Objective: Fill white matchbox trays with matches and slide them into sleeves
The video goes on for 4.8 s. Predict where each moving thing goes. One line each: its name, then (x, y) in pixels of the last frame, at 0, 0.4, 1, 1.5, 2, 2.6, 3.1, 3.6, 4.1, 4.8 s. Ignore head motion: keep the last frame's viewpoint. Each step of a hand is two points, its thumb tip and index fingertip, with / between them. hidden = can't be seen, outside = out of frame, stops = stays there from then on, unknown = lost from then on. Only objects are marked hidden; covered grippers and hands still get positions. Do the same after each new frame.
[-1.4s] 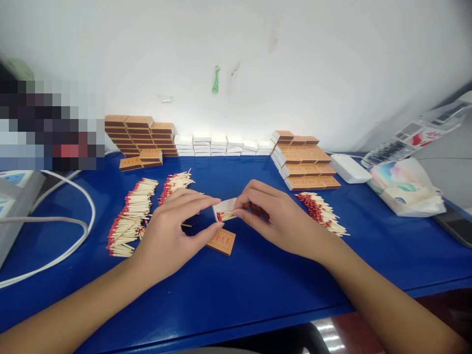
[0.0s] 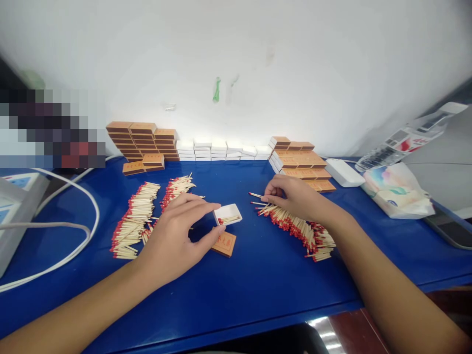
small bunch of red-tipped matches: (258, 196) (256, 195) (230, 212) hidden hidden hidden hidden hidden hidden hidden
small bunch of red-tipped matches: hidden hidden hidden (259, 204) (258, 203) (259, 204) (258, 201) (256, 196) (255, 196) (239, 204)
right hand: (261, 196)/(271, 201) (258, 196)/(264, 198) (241, 208)/(241, 212) (259, 194)/(261, 197) (258, 205)/(266, 211) (259, 204)/(266, 209) (255, 202)/(261, 204) (257, 198)/(261, 201) (256, 194)/(262, 197) (245, 200)/(247, 206)

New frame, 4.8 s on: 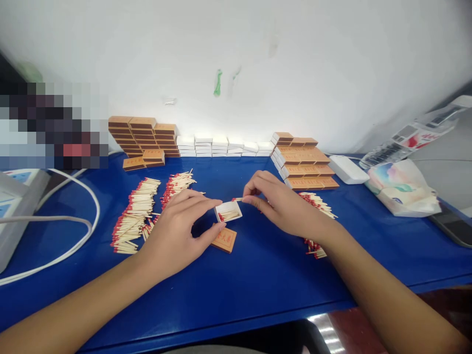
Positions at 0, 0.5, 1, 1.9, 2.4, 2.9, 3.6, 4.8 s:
small bunch of red-tipped matches: (239, 200) (228, 210) hidden hidden hidden hidden hidden hidden
small bunch of red-tipped matches: hidden hidden hidden (265, 192) (265, 192) (264, 191) (230, 212) hidden
right hand: (245, 196)/(248, 202) (232, 207)/(233, 211) (264, 197)/(268, 198) (266, 190)/(268, 194) (273, 192)/(280, 196) (269, 191)/(275, 195) (242, 209)/(243, 213) (265, 193)/(274, 198)

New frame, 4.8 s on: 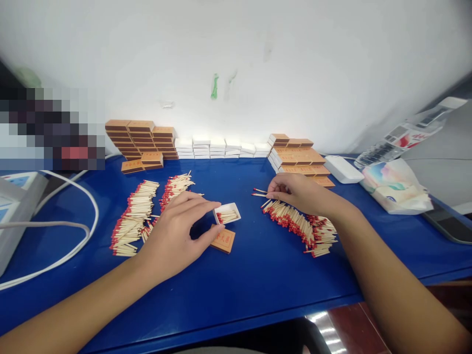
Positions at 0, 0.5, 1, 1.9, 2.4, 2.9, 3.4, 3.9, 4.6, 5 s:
small bunch of red-tipped matches: (260, 195) (259, 196) (246, 196) hidden hidden hidden hidden hidden hidden hidden
small bunch of red-tipped matches: hidden hidden hidden (261, 190) (261, 191) (262, 191) (261, 192) (261, 192) (229, 209) hidden
right hand: (263, 194)/(272, 199) (261, 195)/(269, 200) (250, 194)/(254, 199) (276, 170)/(279, 176) (265, 196)/(269, 201) (265, 199)/(269, 201) (262, 193)/(271, 198) (264, 191)/(270, 195) (236, 208)/(236, 213) (272, 189)/(272, 193)

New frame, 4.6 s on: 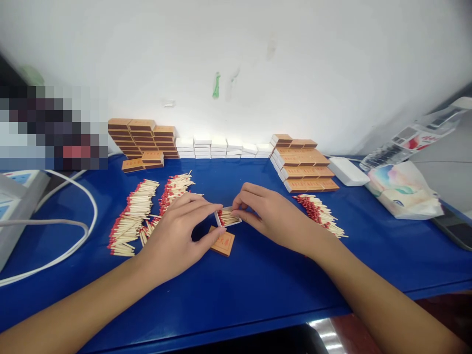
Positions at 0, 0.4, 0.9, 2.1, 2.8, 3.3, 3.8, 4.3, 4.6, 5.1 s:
small bunch of red-tipped matches: hidden (269, 207) (268, 208) (267, 207) (268, 207) (267, 207) (256, 202) (228, 212) hidden hidden
right hand: (236, 209)/(235, 215) (272, 190)/(273, 194) (270, 202)/(272, 207) (270, 203)/(272, 208) (267, 206)/(268, 205) (266, 204)/(269, 205) (259, 199)/(265, 204) (233, 210)/(235, 211) (272, 197)/(273, 198) (273, 204)/(277, 207)

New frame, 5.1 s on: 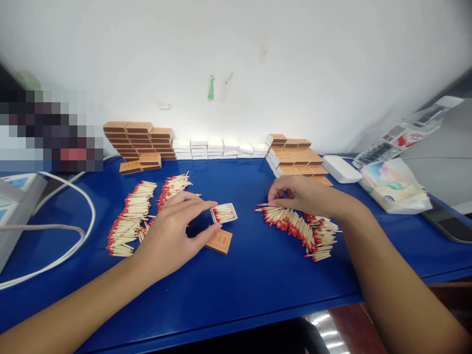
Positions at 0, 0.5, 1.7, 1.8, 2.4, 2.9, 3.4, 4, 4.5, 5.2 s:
small bunch of red-tipped matches: (263, 206) (257, 197) (251, 201) (249, 199) (225, 211) hidden hidden hidden hidden hidden
small bunch of red-tipped matches: hidden hidden hidden hidden hidden (262, 209) (262, 209) (261, 205) (260, 201) (227, 212)
right hand: (269, 202)/(273, 205) (261, 195)/(266, 200) (256, 198)/(260, 203) (251, 197)/(256, 202) (231, 211)/(231, 215) (270, 198)/(271, 202) (268, 205)/(271, 207) (264, 204)/(271, 205) (261, 194)/(270, 199) (232, 209)/(231, 214)

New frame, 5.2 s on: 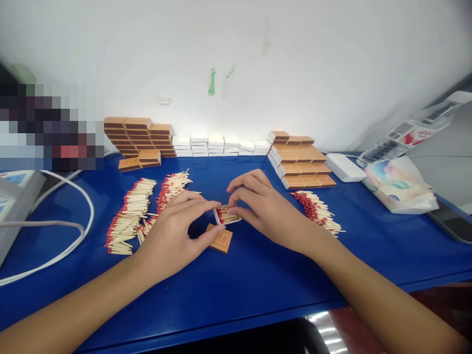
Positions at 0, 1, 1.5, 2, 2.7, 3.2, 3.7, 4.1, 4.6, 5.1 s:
small bunch of red-tipped matches: hidden hidden (260, 201) (251, 197) (226, 211) hidden hidden hidden hidden hidden
small bunch of red-tipped matches: hidden hidden hidden hidden hidden hidden hidden (271, 207) (261, 202) (258, 200)
left hand: (222, 224)/(223, 207) (221, 224)/(223, 208) (219, 222)/(220, 209) (218, 222)/(220, 208) (221, 224)/(222, 199) (220, 224)/(220, 197) (222, 225)/(224, 212) (221, 224)/(223, 215) stops
right hand: (232, 207)/(231, 213) (239, 203)/(238, 208) (264, 199)/(268, 200) (256, 195)/(261, 201) (232, 209)/(234, 211) (234, 212)/(238, 214) (266, 187)/(271, 190) (271, 203)/(277, 204) (263, 196)/(272, 202) (261, 201)/(269, 204)

